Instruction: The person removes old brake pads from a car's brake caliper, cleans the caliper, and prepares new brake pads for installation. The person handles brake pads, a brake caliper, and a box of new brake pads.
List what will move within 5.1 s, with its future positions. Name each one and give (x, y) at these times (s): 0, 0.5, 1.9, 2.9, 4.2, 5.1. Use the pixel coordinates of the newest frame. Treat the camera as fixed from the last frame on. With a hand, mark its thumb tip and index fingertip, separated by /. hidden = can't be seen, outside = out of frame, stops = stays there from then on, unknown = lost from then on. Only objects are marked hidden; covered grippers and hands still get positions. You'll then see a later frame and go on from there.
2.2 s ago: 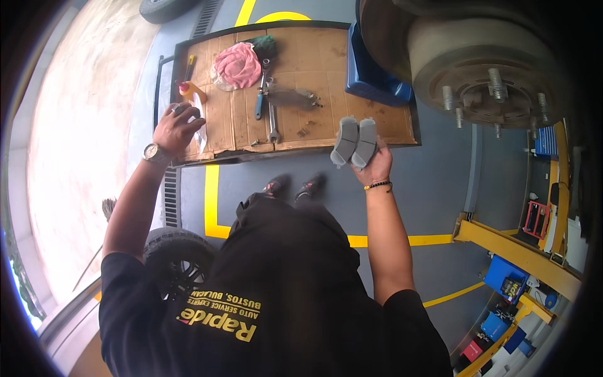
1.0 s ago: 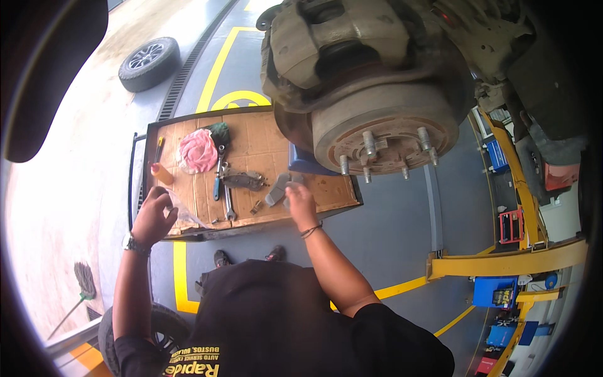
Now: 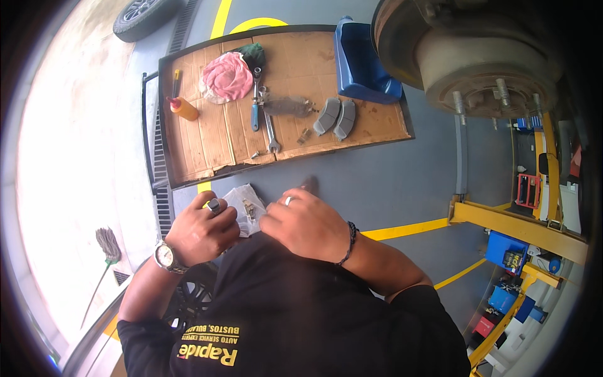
pair of grey brake pads: (335, 118) (335, 118) (335, 118) (335, 118) (348, 116) (320, 101)
clear plastic bag: (245, 209) (207, 191) (302, 221) (331, 216) (401, 226) (410, 279)
left hand: (232, 240)/(228, 234) (210, 218)/(225, 211) (287, 250)/(288, 214) (308, 235)/(319, 226) (335, 126)/(327, 100) (317, 107)/(301, 100)
right hand: (272, 229)/(271, 226) (309, 137)/(315, 129) (326, 224)/(330, 215) (344, 230)/(352, 212) (411, 246)/(414, 241) (407, 296)/(411, 292)

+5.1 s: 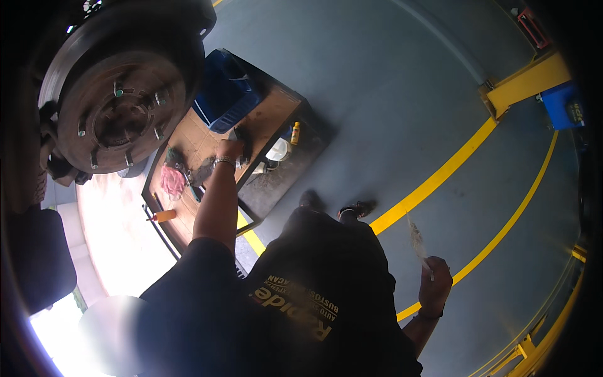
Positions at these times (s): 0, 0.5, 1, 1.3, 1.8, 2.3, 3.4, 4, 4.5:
pair of grey brake pads: (236, 139) (356, 110) (482, 102) (526, 108) (564, 122) hidden hidden hidden hidden
clear plastic bag: (418, 245) (476, 221) (518, 179) (549, 188) (577, 168) hidden hidden hidden hidden
left hand: (243, 143)/(233, 146) (223, 140)/(219, 142) (368, 94)/(369, 90) (524, 99)/(521, 108) (562, 117)/(559, 127) (569, 113)/(567, 117) unknown
right hand: (424, 268)/(427, 262) (484, 233)/(486, 231) (521, 191)/(520, 191) (550, 199)/(549, 199) (579, 176)/(579, 178) unknown

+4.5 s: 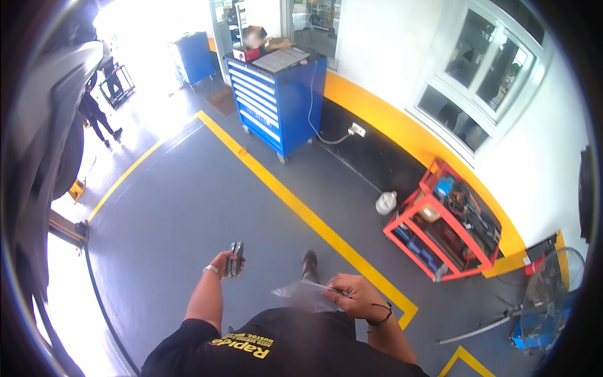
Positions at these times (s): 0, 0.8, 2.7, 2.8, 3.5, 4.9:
pair of grey brake pads: (236, 259) (183, 177) (234, 50) stops
clear plastic bag: (305, 294) (240, 84) (251, 52) (251, 53) (250, 59) (251, 61)
left hand: (234, 257)/(242, 258) (179, 172)/(188, 176) (244, 54)/(252, 52) (244, 55)/(252, 52) (245, 61)/(251, 61) (248, 61)/(250, 62)
right hand: (326, 294)/(325, 292) (249, 84)/(251, 85) (252, 56)/(253, 56) (252, 57)/(253, 56) (281, 49)/(292, 48) (289, 40)/(291, 39)

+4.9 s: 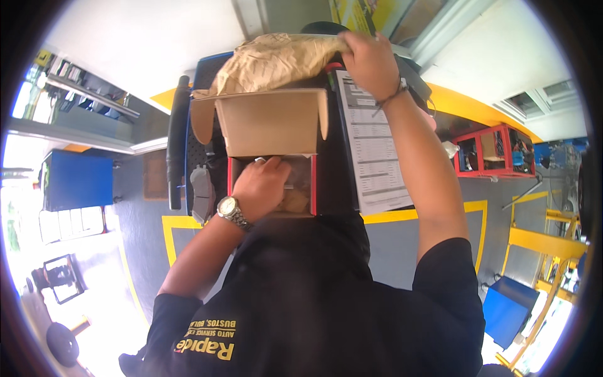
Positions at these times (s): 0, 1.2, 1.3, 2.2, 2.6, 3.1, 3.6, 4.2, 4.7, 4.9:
clear plastic bag: (292, 176) (266, 179) (266, 179) (289, 168) (285, 163) (278, 164) (275, 171) stops
brown wrapping paper: (275, 61) (355, 71) (375, 88) (393, 251) (394, 287) (411, 282) (429, 263) (426, 254) (411, 258) (406, 264)
white and red Brembo sticker: hidden hidden hidden hidden hidden hidden hidden (220, 156) (198, 101) (215, 93)
left hand: (277, 179)/(281, 173) (197, 175)/(181, 173) (216, 190)/(183, 178) (266, 180)/(269, 172) (262, 175)/(263, 162) (248, 172)/(252, 163) (269, 193)/(269, 174) (212, 195)/(213, 184) (200, 116)/(199, 104) (217, 107)/(218, 96)
right hand: (342, 52)/(343, 43) (474, 74)/(462, 72) (479, 95)/(470, 91) (481, 235)/(477, 222) (465, 285)/(466, 275) (471, 283)/(476, 274) (484, 260)/(488, 248) (495, 244)/(494, 228) (506, 247)/(507, 221) (529, 253)/(529, 229)

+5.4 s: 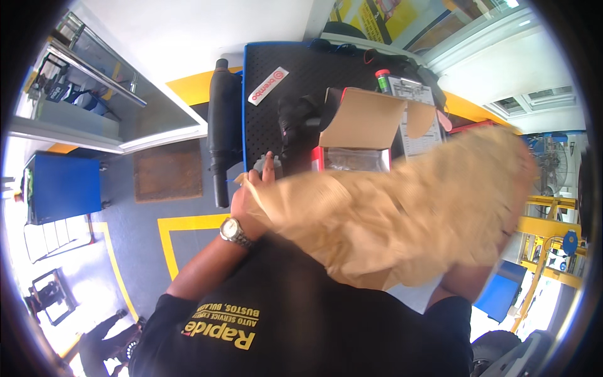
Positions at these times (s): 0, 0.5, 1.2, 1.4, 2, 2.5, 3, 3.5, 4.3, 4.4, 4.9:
pair of grey brake pads: (267, 170) (258, 190) (263, 216) (318, 230) (344, 143) hidden hidden hidden hidden hidden hidden
brown wrapping paper: (396, 217) (344, 182) (390, 182) (376, 175) (344, 139) (326, 136) (356, 121) (402, 183) (419, 146) (423, 129) (397, 173)
left hand: (282, 195)/(266, 161) (272, 197)/(240, 179) (256, 221)/(245, 202) (317, 258)/(281, 210) (339, 165)/(308, 134) (338, 158)/(313, 134) (352, 165)/(355, 136) (378, 189)/(395, 163) (400, 181)/(404, 141) (398, 170)/(399, 133) (361, 175)/(367, 163)
right hand: (486, 140)/(480, 129) (406, 142)/(414, 123) (399, 141)/(399, 122) (358, 119)/(362, 102) (412, 150)/(398, 141) (410, 154)/(387, 140) (384, 129)/(354, 115) (416, 151)/(396, 124) (441, 175)/(430, 144) (437, 174)/(425, 145) (390, 200)/(386, 182)

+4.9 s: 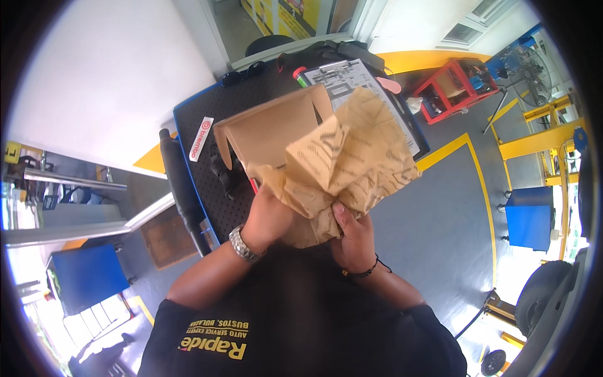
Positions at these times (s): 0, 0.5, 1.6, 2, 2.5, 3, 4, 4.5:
brown wrapping paper: (339, 170) (360, 210) (291, 199) (307, 180) (311, 179) (286, 178) hidden hidden
cardboard brake pad box: (275, 146) (275, 146) (275, 146) (275, 146) (275, 146) (275, 146) (290, 190) (307, 202)
left hand: (300, 188)/(305, 173) (336, 224)/(344, 211) (290, 199)/(289, 186) (296, 207)/(299, 192) (299, 211)/(313, 182) (317, 196)/(321, 166) (283, 207)/(291, 187) (243, 225)/(228, 197)
right hand: (337, 202)/(334, 183) (342, 264)/(343, 223) (322, 201)/(312, 187) (317, 210)/(313, 185) (330, 188)/(328, 168) (331, 179)/(335, 165) (330, 140)/(316, 143) (325, 194)/(330, 169)

